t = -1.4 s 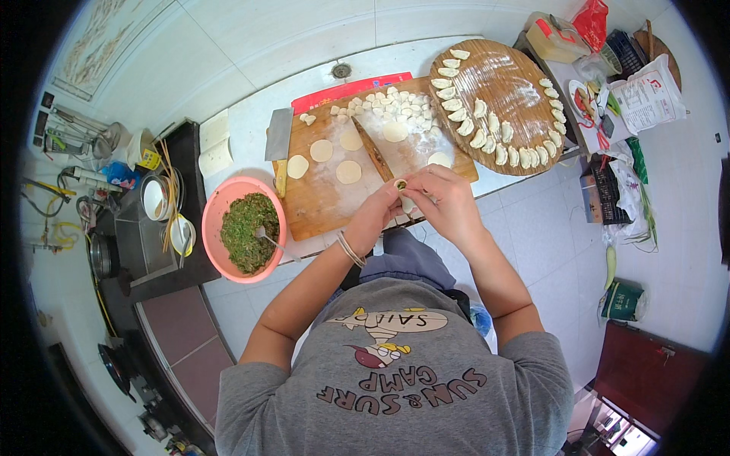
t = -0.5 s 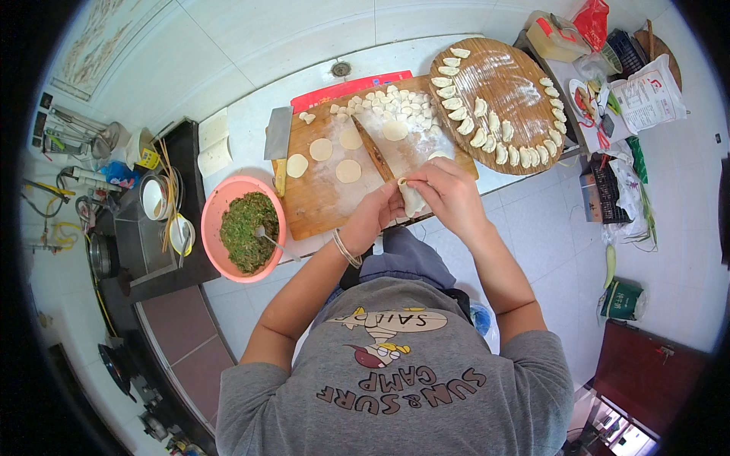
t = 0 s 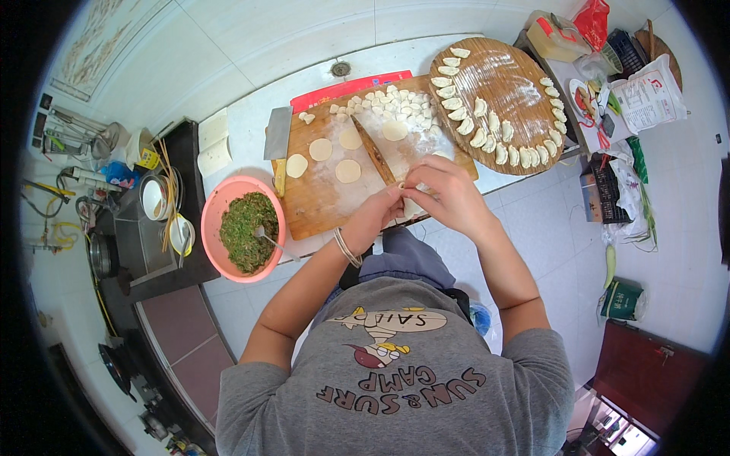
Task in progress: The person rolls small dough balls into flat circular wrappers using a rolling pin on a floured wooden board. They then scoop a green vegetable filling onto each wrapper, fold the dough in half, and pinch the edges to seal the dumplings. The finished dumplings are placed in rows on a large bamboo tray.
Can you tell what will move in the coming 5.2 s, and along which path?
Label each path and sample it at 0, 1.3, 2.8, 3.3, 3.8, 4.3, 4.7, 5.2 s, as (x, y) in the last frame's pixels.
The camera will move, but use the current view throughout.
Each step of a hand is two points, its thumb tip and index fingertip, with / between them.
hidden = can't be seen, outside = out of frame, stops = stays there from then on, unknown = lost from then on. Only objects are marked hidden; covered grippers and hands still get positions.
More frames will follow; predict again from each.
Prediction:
pleated dumpling: (409, 202) (410, 191) (390, 166) (388, 164) (388, 168) (398, 174) (409, 178) (418, 179)
left hand: (392, 186)/(414, 186) (373, 164)/(420, 171) (347, 154)/(393, 147) (346, 154)/(390, 145) (347, 156)/(392, 146) (356, 162)/(400, 152) (370, 164)/(410, 155) (382, 158)/(424, 156)
right hand: (413, 193)/(415, 186) (417, 170)/(412, 156) (404, 180)/(413, 183) (410, 186)/(411, 176) (420, 186)/(413, 176) (423, 186)/(423, 173) (430, 185)/(429, 179) (442, 179)/(432, 173)

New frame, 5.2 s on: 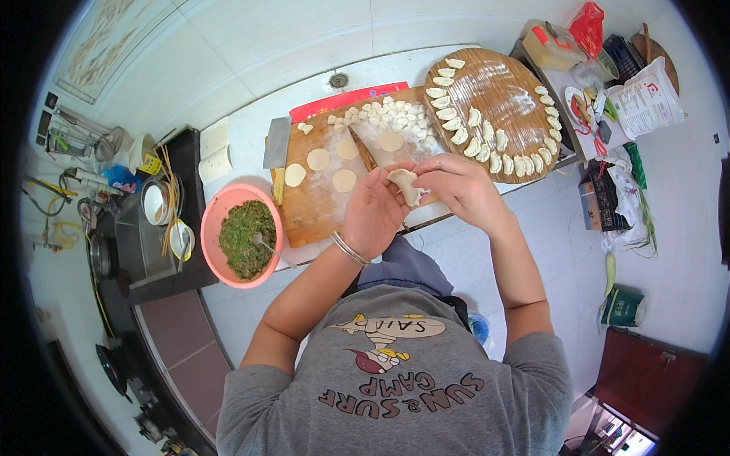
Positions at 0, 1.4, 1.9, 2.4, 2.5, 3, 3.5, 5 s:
pleated dumpling: (406, 186) (432, 198) (448, 199) (468, 186) (474, 173) (516, 140) stops
round dough wrapper: (344, 180) (344, 180) (344, 180) (344, 180) (344, 180) (344, 180) (344, 180) (235, 269)
left hand: (373, 167)/(414, 165) (417, 169)/(450, 183) (439, 170)/(464, 186) (462, 160)/(479, 173) (471, 151)/(485, 162) (492, 151)/(492, 155) (369, 181)/(366, 180) (232, 270)/(238, 257)
right hand: (431, 186)/(422, 181) (454, 186)/(445, 179) (466, 192)/(461, 184) (479, 182)/(477, 170) (486, 164)/(485, 154) (512, 142)/(516, 135) (482, 130)/(482, 123) (283, 268)/(275, 258)

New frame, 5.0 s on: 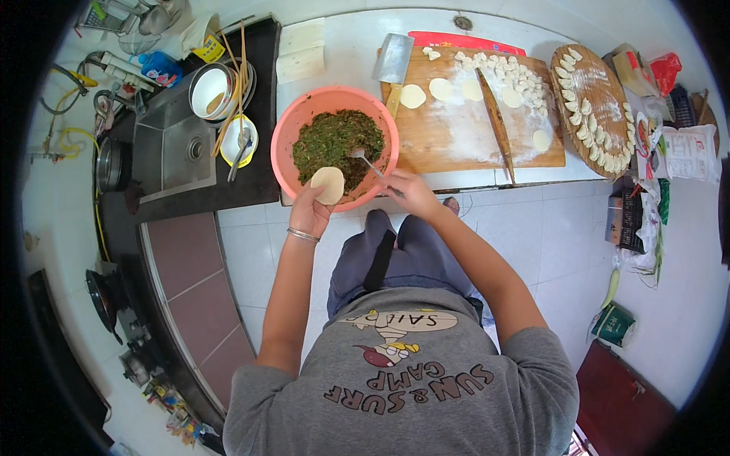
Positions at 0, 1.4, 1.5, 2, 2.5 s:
round dough wrapper: (327, 185) (315, 180) (321, 178) (354, 161) (355, 162)
metal spoon: (373, 168) (390, 160) (396, 154) (393, 162) (399, 170)
left hand: (320, 186)/(326, 172) (302, 179)/(313, 169) (305, 173)/(319, 164) (324, 147)/(358, 145) (327, 145)/(360, 140)
right hand: (385, 194)/(379, 180) (397, 153)/(391, 157) (406, 147)/(399, 152) (409, 171)/(399, 165) (419, 172)/(410, 167)

